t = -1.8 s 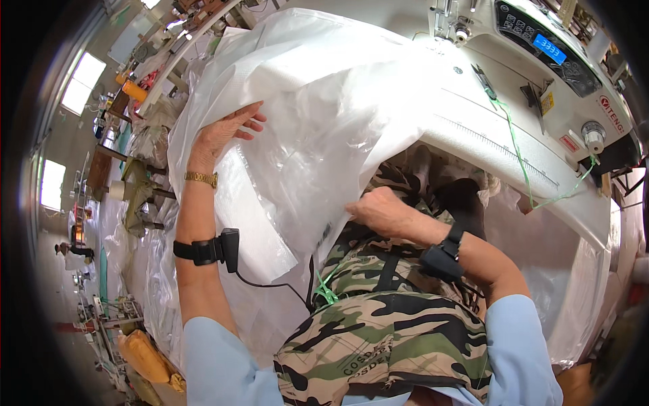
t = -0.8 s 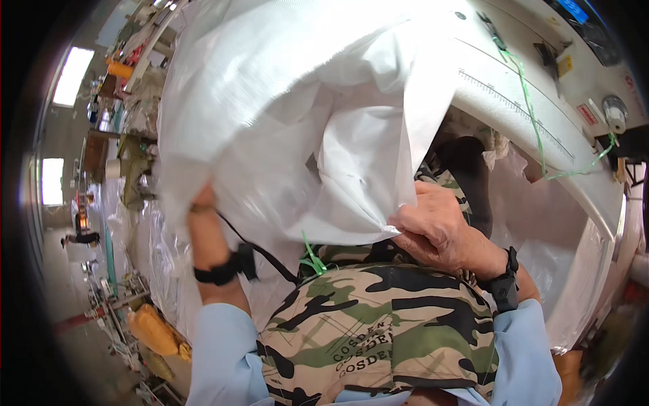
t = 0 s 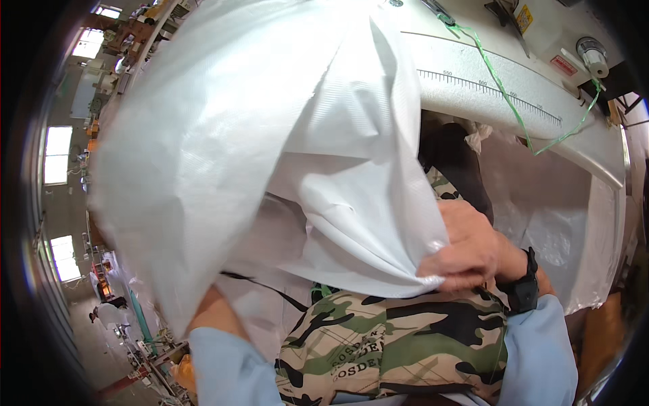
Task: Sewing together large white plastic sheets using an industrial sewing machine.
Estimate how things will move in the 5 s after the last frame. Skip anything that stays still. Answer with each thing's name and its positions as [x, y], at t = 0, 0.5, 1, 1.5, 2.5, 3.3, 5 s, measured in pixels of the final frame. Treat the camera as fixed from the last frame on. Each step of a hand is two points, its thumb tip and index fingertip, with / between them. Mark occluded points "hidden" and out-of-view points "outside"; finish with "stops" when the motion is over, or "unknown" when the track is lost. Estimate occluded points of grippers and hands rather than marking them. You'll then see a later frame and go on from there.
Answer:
large white plastic sheeting with clear liner: [269, 137] [210, 104] [231, 119] [237, 128] [243, 145] [268, 129] [263, 131]
left hand: [209, 195]/[214, 194] [177, 171]/[176, 175] [264, 152]/[256, 147] [174, 89]/[162, 87] [166, 217]/[140, 218] [235, 172]/[228, 161] [206, 142]/[183, 126]
right hand: [420, 277]/[424, 268] [377, 241]/[372, 236] [395, 210]/[390, 203] [339, 6]/[328, 12] [241, 228]/[254, 244] [333, 150]/[322, 120] [296, 177]/[276, 160]

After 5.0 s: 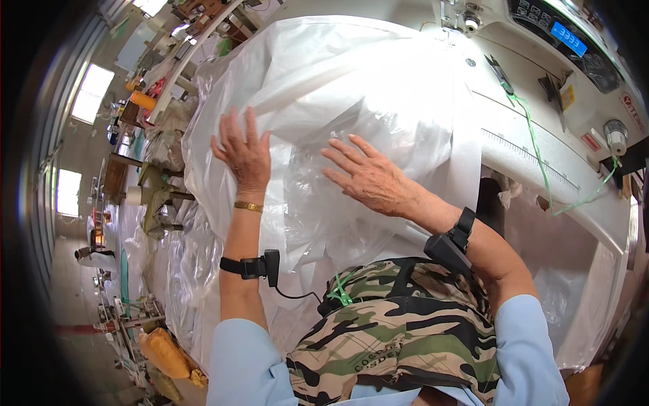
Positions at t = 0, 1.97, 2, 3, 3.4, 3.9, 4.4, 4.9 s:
large white plastic sheeting with clear liner: [324, 142] [355, 151] [356, 150] [380, 124] [373, 128] [367, 118] [357, 124] [366, 115]
left hand: [263, 135]/[249, 112] [390, 195]/[380, 201] [389, 195]/[379, 201] [379, 164]/[373, 178] [386, 162]/[388, 166] [398, 150]/[399, 155] [405, 168]/[400, 176] [352, 104]/[335, 113]
right hand: [343, 192]/[330, 172] [410, 214]/[411, 214] [407, 214]/[410, 214] [375, 218]/[381, 208] [422, 214]/[433, 194] [436, 221]/[434, 222] [383, 239]/[400, 239] [406, 136]/[435, 104]

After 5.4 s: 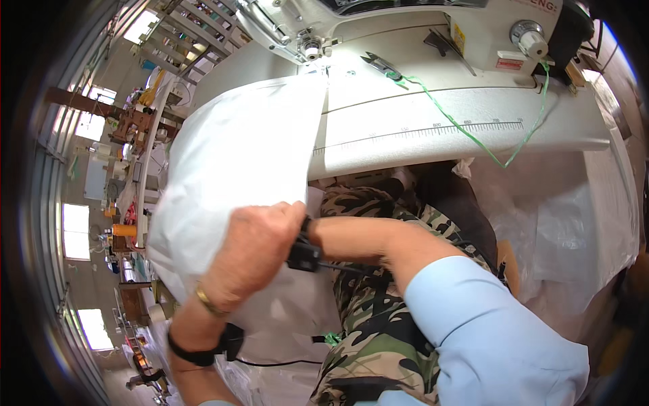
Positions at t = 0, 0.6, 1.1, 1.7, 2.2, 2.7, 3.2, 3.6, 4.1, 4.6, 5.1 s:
large white plastic sheeting with clear liner: [238, 178] [243, 211] [243, 216] [245, 218] [251, 221] [257, 227] [259, 227] [256, 224] [258, 219] [269, 215] [264, 215]
left hand: [290, 221]/[285, 226] [312, 237]/[312, 241] [313, 234]/[311, 238] [317, 233]/[312, 240] [319, 248]/[316, 210] [334, 228]/[315, 205] [324, 213]/[318, 210] [314, 215]/[312, 212] [326, 225]/[320, 203] [358, 222]/[356, 198] [345, 221]/[344, 200]
right hand: [247, 256]/[248, 251] [326, 123]/[333, 118] [335, 127]/[322, 129] [333, 101]/[333, 99] [331, 92]/[325, 91] [324, 94]/[323, 93] [335, 95]/[325, 94] [329, 95]/[324, 95] [323, 95]/[322, 91] [332, 101]/[336, 78] [327, 109]/[333, 92]

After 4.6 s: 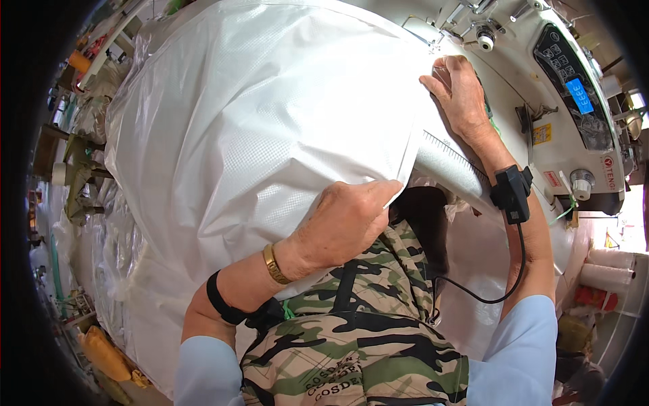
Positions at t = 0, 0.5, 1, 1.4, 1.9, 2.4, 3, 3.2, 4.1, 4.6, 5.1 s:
large white plastic sheeting with clear liner: [269, 132] [265, 129] [255, 123] [269, 96] [280, 64] [274, 89] [262, 101] [285, 118] [317, 127] [283, 149] [301, 129]
left hand: [380, 212]/[394, 187] [368, 202]/[383, 180] [388, 180]/[395, 162] [389, 154]/[388, 158] [404, 79]/[402, 82] [345, 105]/[338, 74] [305, 74]/[316, 53] [303, 81]/[310, 56] [293, 205]/[285, 186] [239, 143]/[233, 149] [237, 120]/[229, 134]
right hand: [422, 79]/[441, 66] [417, 82]/[431, 75] [424, 72]/[433, 64] [428, 74]/[426, 70] [424, 76]/[422, 73] [425, 74]/[424, 63] [312, 223]/[313, 219] [384, 266]/[395, 262] [241, 273]/[242, 260] [395, 112]/[398, 97] [332, 145]/[326, 154]

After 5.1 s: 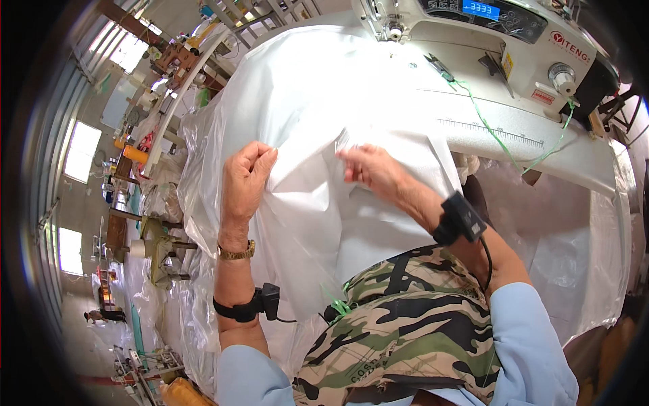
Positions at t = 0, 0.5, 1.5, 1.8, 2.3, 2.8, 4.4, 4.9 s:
large white plastic sheeting with clear liner: [314, 147] [308, 177] [279, 222] [285, 220] [271, 229] [267, 232] [291, 197] [300, 191]
left hand: [273, 150]/[272, 161] [295, 181]/[290, 182] [256, 260]/[256, 259] [253, 261]/[255, 264] [258, 245]/[258, 247] [271, 251]/[266, 256] [302, 238]/[290, 223] [339, 191]/[333, 188]
right hand: [341, 152]/[343, 161] [437, 262]/[436, 272] [284, 195]/[301, 191] [305, 174]/[324, 174] [283, 208]/[273, 195] [261, 255]/[262, 249] unknown

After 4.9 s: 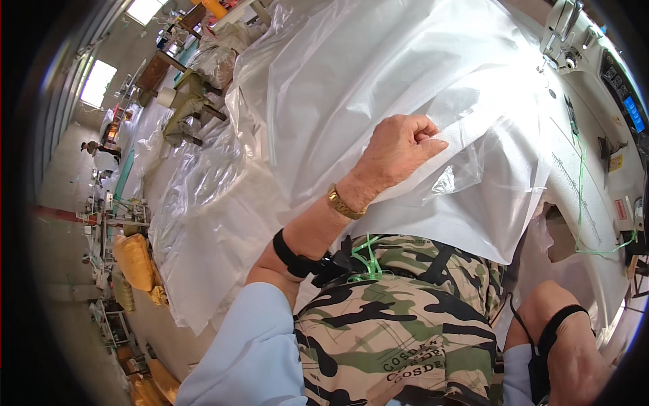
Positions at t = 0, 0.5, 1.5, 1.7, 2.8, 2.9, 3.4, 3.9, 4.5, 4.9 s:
large white plastic sheeting with clear liner: [401, 122] [398, 109] [447, 102] [439, 103] [452, 117] [457, 120] [454, 118] [453, 119] [458, 121] [443, 110]
left hand: [441, 147]/[433, 141] [439, 140]/[447, 124] [419, 116]/[414, 119] [414, 115]/[408, 120] [444, 130]/[434, 135] [449, 136]/[438, 142] [452, 137]/[439, 142] [463, 153]/[450, 159] [459, 159]/[450, 167] [473, 155]/[463, 164]

